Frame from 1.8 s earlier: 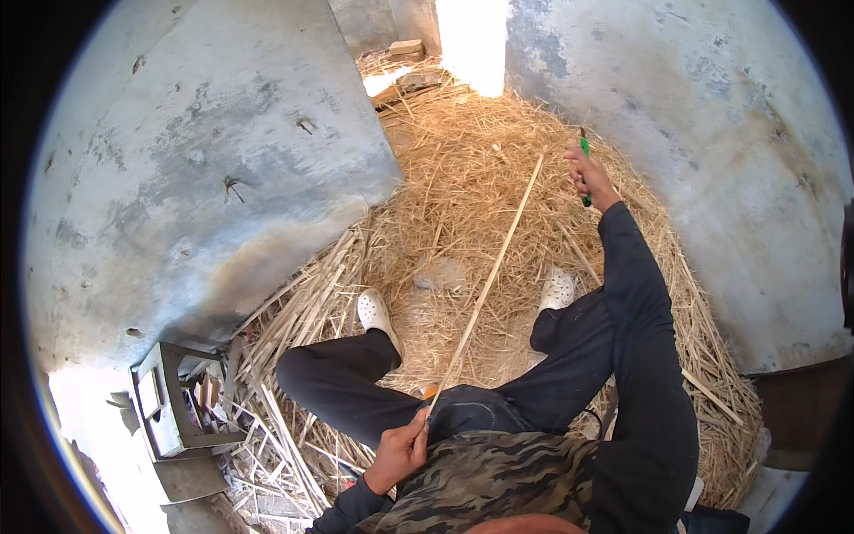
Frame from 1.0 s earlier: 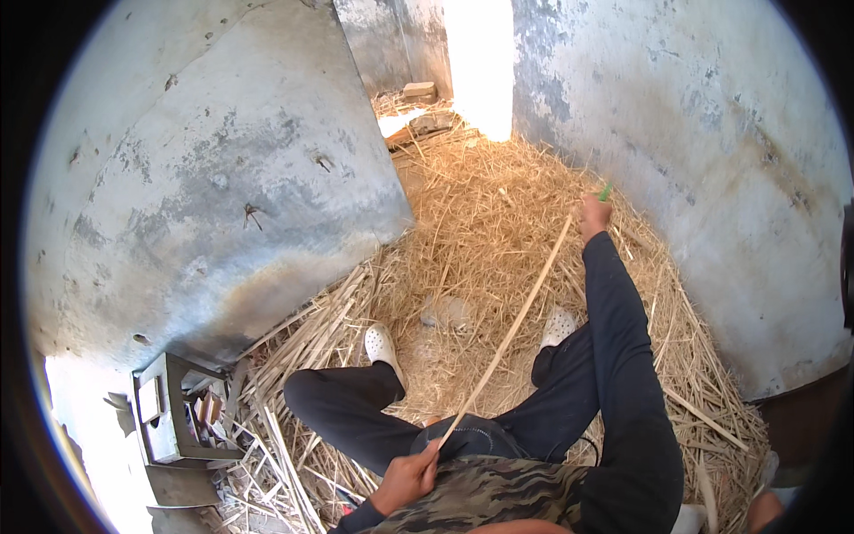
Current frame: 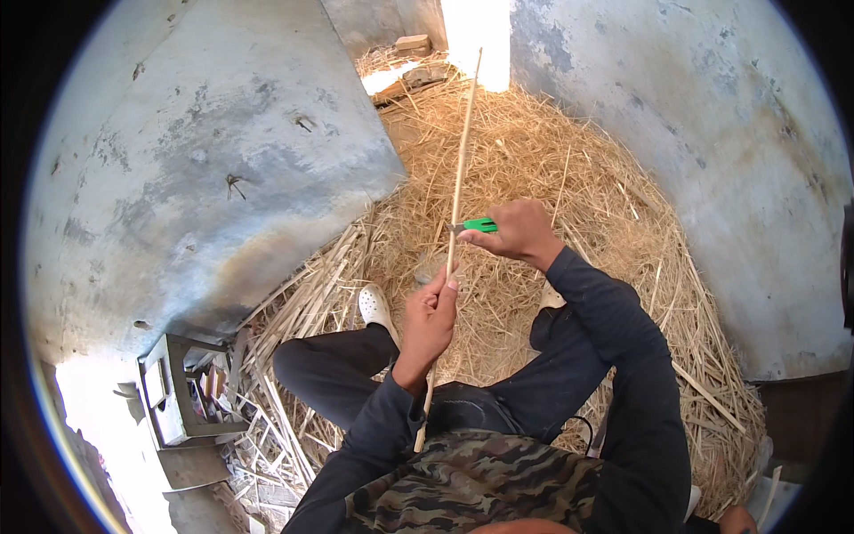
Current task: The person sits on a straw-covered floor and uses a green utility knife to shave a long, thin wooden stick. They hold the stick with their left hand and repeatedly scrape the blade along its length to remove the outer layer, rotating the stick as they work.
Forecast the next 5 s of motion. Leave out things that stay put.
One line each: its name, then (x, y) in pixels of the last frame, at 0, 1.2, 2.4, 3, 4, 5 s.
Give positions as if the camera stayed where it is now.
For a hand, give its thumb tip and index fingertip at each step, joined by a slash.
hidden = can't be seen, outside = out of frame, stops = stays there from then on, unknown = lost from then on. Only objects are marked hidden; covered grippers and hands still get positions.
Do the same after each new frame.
long thin wooden stick: (451, 248) (465, 276) (485, 312) (474, 247) (454, 249) (457, 269)
green utility knife: (486, 226) (508, 190) (585, 143) (528, 154) (490, 197) (501, 186)
left hand: (456, 284)/(458, 265) (462, 321)/(465, 301) (439, 395)/(443, 374) (454, 313)/(467, 297) (445, 299)/(444, 275) (444, 326)/(447, 293)
right hand: (463, 241)/(504, 234) (491, 195)/(522, 190) (566, 125)/(583, 157) (509, 140)/(507, 159) (464, 215)/(504, 217) (479, 196)/(510, 203)

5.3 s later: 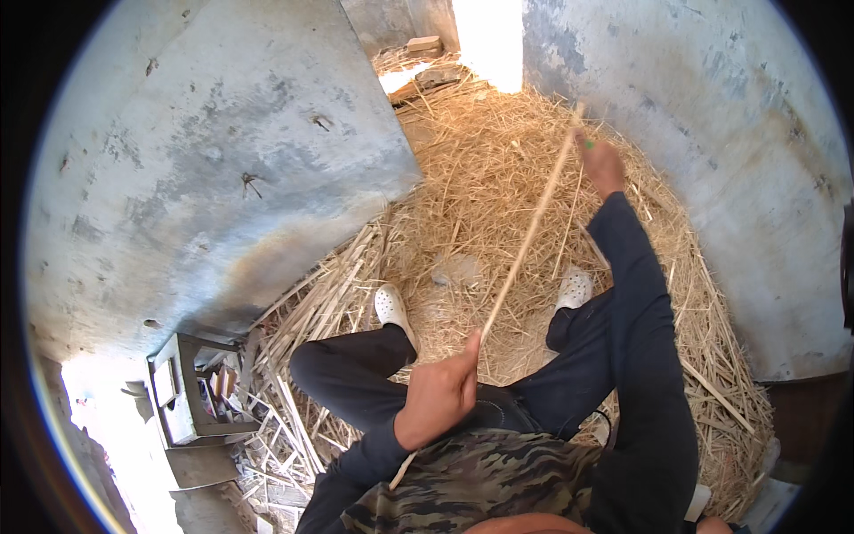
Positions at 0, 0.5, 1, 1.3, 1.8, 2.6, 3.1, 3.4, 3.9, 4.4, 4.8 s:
long thin wooden stick: (503, 294) (467, 253) (461, 256) (465, 262) (468, 259) (451, 295) (474, 242) (472, 286) (446, 241) (463, 251) (494, 326)
green utility knife: (590, 146) (496, 250) (494, 228) (500, 211) (506, 177) (507, 186) (507, 193) (529, 159) (499, 194) (495, 181) (602, 151)
left hand: (472, 361)/(478, 328) (464, 302)/(463, 276) (461, 299)/(465, 273) (467, 308)/(471, 283) (471, 308)/(474, 284) (430, 359)/(435, 335) (467, 314)/(471, 288) (464, 352)/(466, 327) (446, 318)/(447, 292) (463, 333)/(461, 304) (470, 374)/(472, 350)
right hand: (575, 136)/(592, 168) (476, 257)/(514, 249) (470, 247)/(511, 230) (478, 227)/(516, 211) (485, 179)/(520, 194) (572, 129)/(583, 149) (490, 203)/(521, 199) (518, 173)/(541, 168) (487, 197)/(517, 196) (481, 196)/(512, 194) (574, 112)/(576, 135)

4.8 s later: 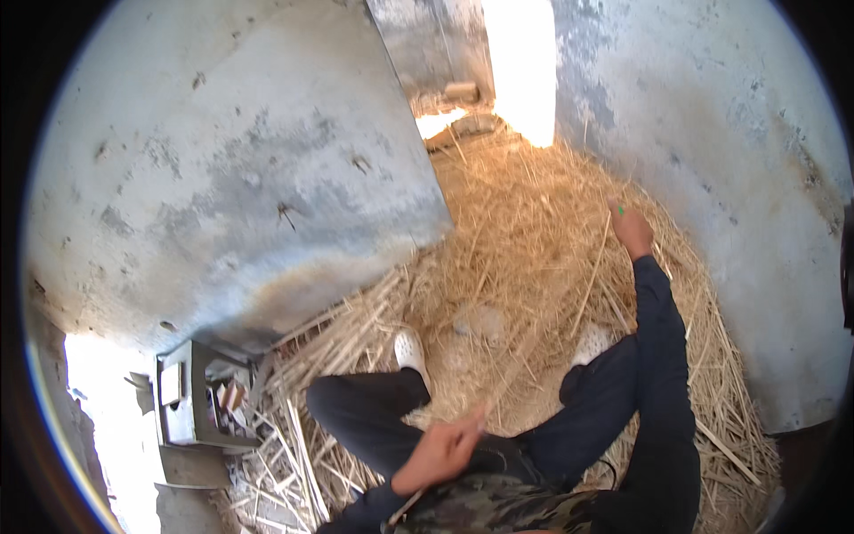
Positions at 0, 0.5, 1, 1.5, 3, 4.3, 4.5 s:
long thin wooden stick: (507, 378) (514, 292) (506, 293) (492, 305) (498, 328) (513, 290) (494, 283)
green utility knife: (621, 211) (568, 227) (552, 226) (523, 293) (543, 247) (558, 216) (525, 251)
left hand: (481, 421)/(484, 399) (490, 360)/(500, 341) (499, 327)/(512, 314) (499, 315)/(502, 300) (493, 362)/(494, 341) (500, 343)/(512, 332) (489, 330)/(494, 313)
right hand: (595, 173)/(597, 196) (549, 214)/(545, 233) (535, 214)/(522, 228) (506, 302)/(541, 295) (526, 254)/(556, 251) (532, 208)/(536, 224) (506, 259)/(532, 266)

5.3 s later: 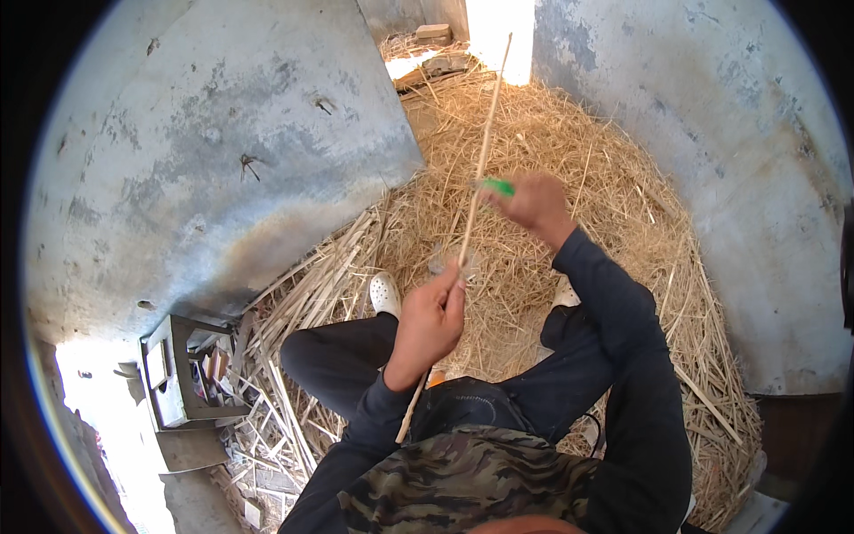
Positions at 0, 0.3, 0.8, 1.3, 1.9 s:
long thin wooden stick: (467, 238) (461, 244) (520, 286) (466, 225) (471, 241)
green utility knife: (500, 187) (488, 225) (496, 229) (504, 234) (504, 214)
left hand: (461, 286)/(460, 265) (459, 303)/(460, 278) (457, 376)/(465, 348) (456, 265)/(476, 269) (457, 270)/(464, 281)
right hand: (485, 195)/(521, 200) (477, 223)/(514, 223) (602, 123)/(609, 154) (488, 243)/(516, 237) (478, 237)/(515, 220)

